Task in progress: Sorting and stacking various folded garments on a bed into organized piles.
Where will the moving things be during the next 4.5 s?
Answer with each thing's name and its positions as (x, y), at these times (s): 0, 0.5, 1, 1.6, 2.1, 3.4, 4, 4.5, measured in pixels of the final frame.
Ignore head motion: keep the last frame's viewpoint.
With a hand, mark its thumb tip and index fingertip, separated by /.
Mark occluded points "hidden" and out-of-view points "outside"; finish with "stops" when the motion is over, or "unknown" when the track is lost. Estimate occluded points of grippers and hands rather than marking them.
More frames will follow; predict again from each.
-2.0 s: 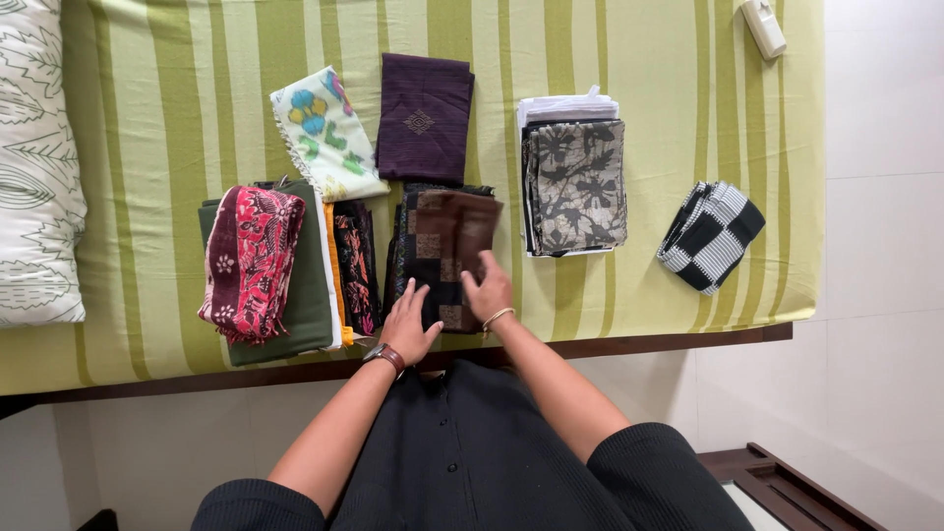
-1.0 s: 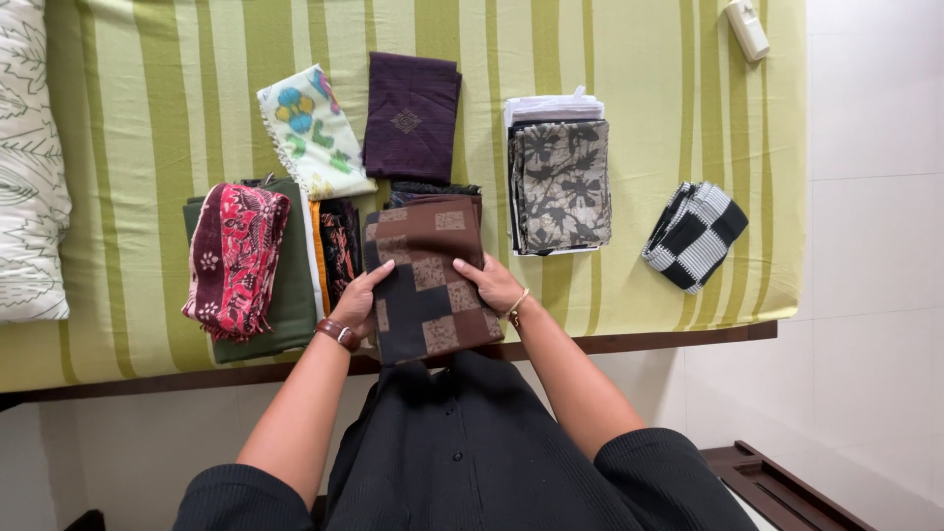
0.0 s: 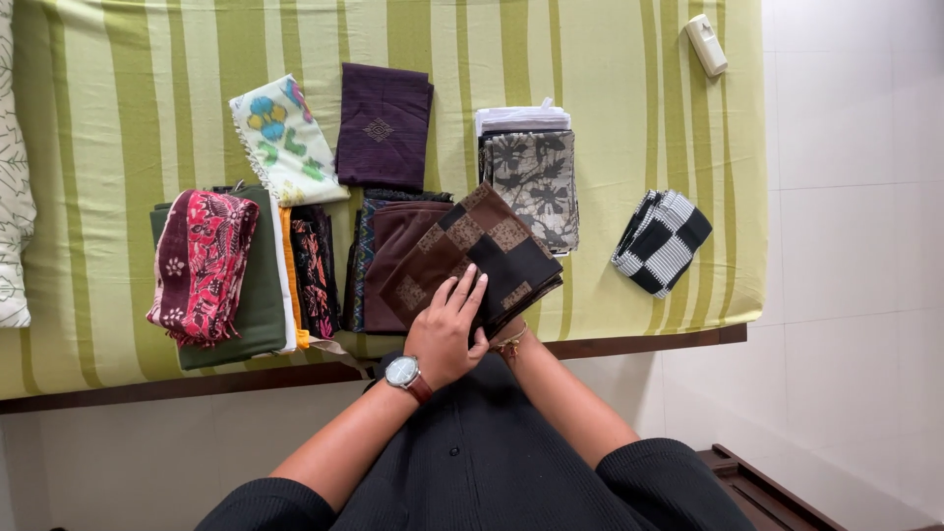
brown and black patchwork cloth: (472, 263) (474, 260) (445, 242) (384, 278) (495, 238) (497, 160) (398, 229) (394, 237)
grey leaf-print cloth: (533, 183) (533, 183) (533, 183) (530, 184) (633, 157) (661, 179) (642, 196) (642, 196)
navy bird-print cloth: hidden hidden hidden hidden (575, 182) (575, 182) (575, 182) (551, 172)
left hand: (476, 334)/(485, 275) (474, 307)/(483, 276) (427, 278)/(428, 254) (354, 286)/(356, 273) (468, 218)/(464, 209) (495, 143)/(447, 149) (367, 229)/(362, 216) (366, 237)/(359, 223)
right hand: (465, 269)/(443, 268) (457, 273)/(435, 277) (447, 281)/(446, 256) (540, 236)/(529, 207) (666, 179)/(678, 169) (644, 233)/(648, 209) (543, 225)/(571, 214) (539, 224)/(560, 203)

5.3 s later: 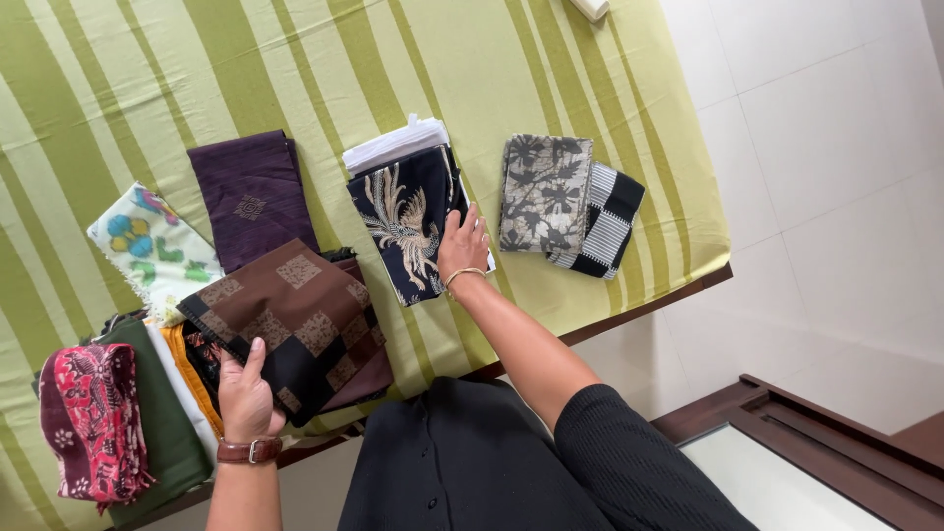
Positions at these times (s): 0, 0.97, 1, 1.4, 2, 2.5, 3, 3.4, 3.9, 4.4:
brown and black patchwork cloth: (288, 327) (293, 330) (293, 330) (289, 331) (280, 343) (296, 345) (397, 223) (421, 196) (421, 215) (423, 209)
navy bird-print cloth: (410, 221) (411, 223) (411, 223) (411, 223) (418, 225) (423, 225) (599, 264) (593, 282) (568, 274) (565, 278)
left hand: (254, 339)/(246, 333) (261, 342)/(253, 334) (261, 342)/(254, 334) (259, 346)/(241, 329) (250, 357)/(240, 343) (253, 362)/(245, 345) (358, 206)/(335, 196) (433, 246)/(380, 223) (419, 272)/(380, 239) (401, 205)/(362, 191)
right hand: (460, 237)/(456, 221) (456, 241)/(457, 219) (456, 241)/(454, 219) (460, 237)/(460, 213) (449, 231)/(455, 216) (452, 245)/(459, 225) (625, 289)/(629, 277) (616, 302)/(618, 293) (593, 293)/(595, 287) (592, 297)/(594, 289)

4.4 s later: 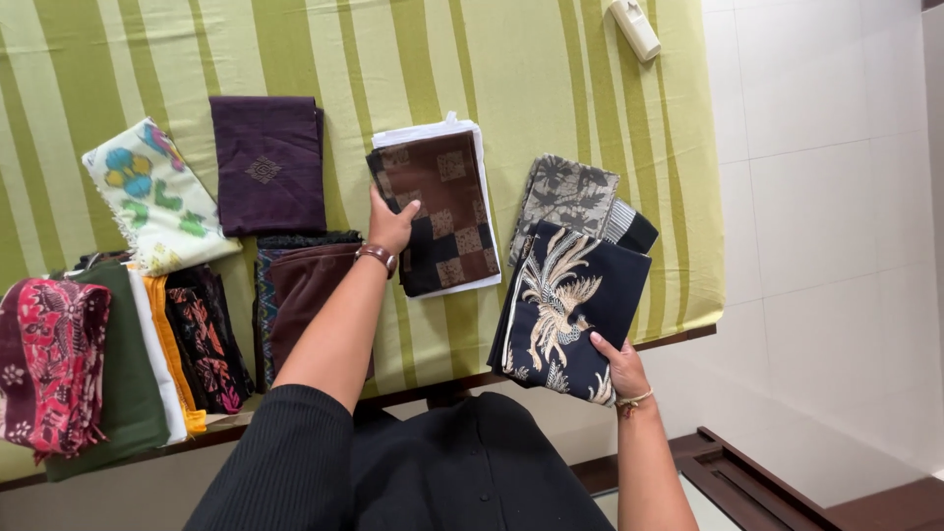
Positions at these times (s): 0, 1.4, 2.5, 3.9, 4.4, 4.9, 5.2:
grey leaf-print cloth: (565, 198) (565, 198) (565, 198) (528, 247) (447, 218) (447, 229) (441, 231)
navy bird-print cloth: (572, 311) (438, 223) (444, 231) (426, 210) hidden hidden hidden
left hand: (416, 204)/(378, 182) (399, 314)/(412, 297) (420, 296)/(393, 287) (433, 221)/(467, 220) (416, 192)/(400, 178) (400, 187)/(389, 182) (400, 186)/(396, 189)
right hand: (591, 333)/(594, 326) (452, 235)/(470, 217) (465, 262)/(480, 230) (526, 283)/(551, 254) (470, 266)/(490, 254) (476, 270)/(486, 270) (475, 272)/(486, 272)

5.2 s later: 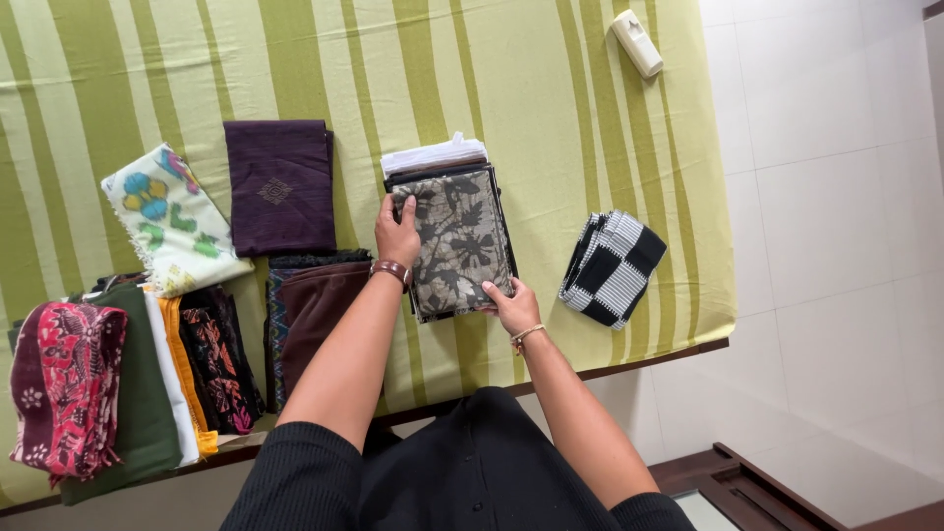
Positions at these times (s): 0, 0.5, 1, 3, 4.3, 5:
plain maroon cloth: (313, 307) (313, 307) (313, 307) (279, 362) (302, 345) (367, 351)
left hand: (412, 198)/(409, 201) (414, 202)/(404, 201) (421, 195)/(399, 192) (298, 331)/(291, 334) (282, 317)/(291, 310) (383, 393)/(396, 364)

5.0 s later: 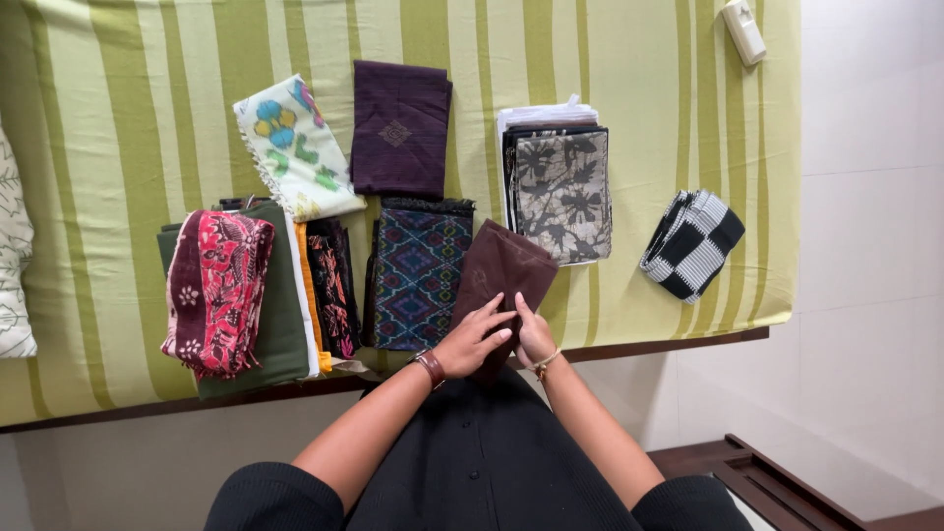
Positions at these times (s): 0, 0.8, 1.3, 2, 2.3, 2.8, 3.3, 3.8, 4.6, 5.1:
plain maroon cloth: (500, 288) (464, 315) (455, 313) (530, 319) (511, 325) (465, 310) (25, 227) (83, 281) stops
left hand: (504, 330)/(513, 306) (417, 308)/(431, 288) (451, 335)/(460, 325) (493, 351)/(497, 351) (464, 350)/(479, 345) (444, 329)/(447, 300) outside (147, 389)/(87, 374) (385, 381)/(381, 350) (389, 365)/(380, 344)
right hand: (522, 296)/(510, 298) (504, 294)/(490, 288) (493, 352)/(487, 325) (551, 320)/(567, 298) (544, 281)/(552, 289) (499, 352)/(503, 329) (454, 355)/(447, 338) (444, 336)/(465, 321) (425, 323)/(442, 319) (418, 319)/(431, 304)

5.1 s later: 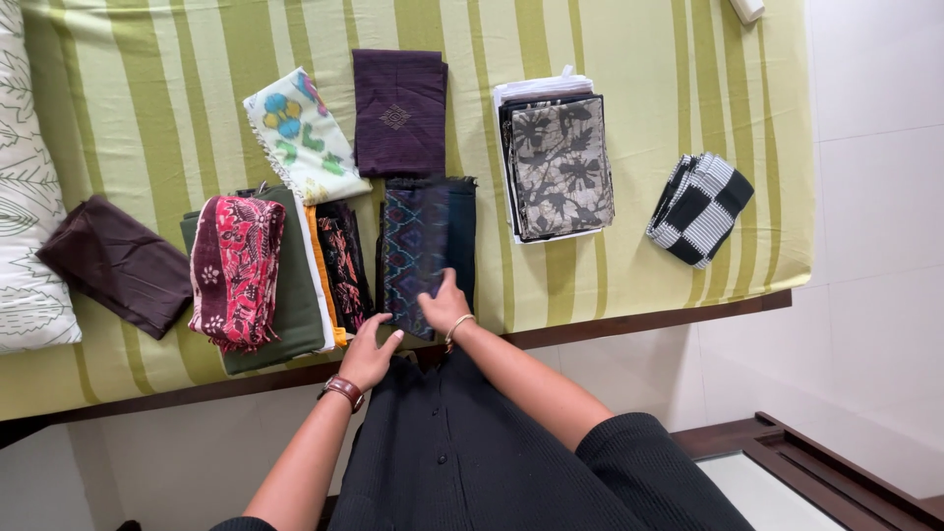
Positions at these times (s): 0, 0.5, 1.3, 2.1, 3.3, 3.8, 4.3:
blue diamond-pattern cloth: (419, 258) (427, 275) (431, 289) (432, 297) (733, 128) (681, 159) (681, 159)
left hand: (402, 334)/(393, 316) (380, 295)/(388, 290) (399, 284)/(402, 284) (415, 298)/(414, 274) (635, 153)/(620, 107) (443, 326)/(444, 280) (431, 312)/(437, 287)
right hand: (428, 290)/(440, 276) (443, 309)/(439, 283) (455, 280)/(461, 254) (457, 327)/(473, 305) (739, 210)/(767, 185) (602, 295)/(611, 287) (487, 313)/(487, 302)

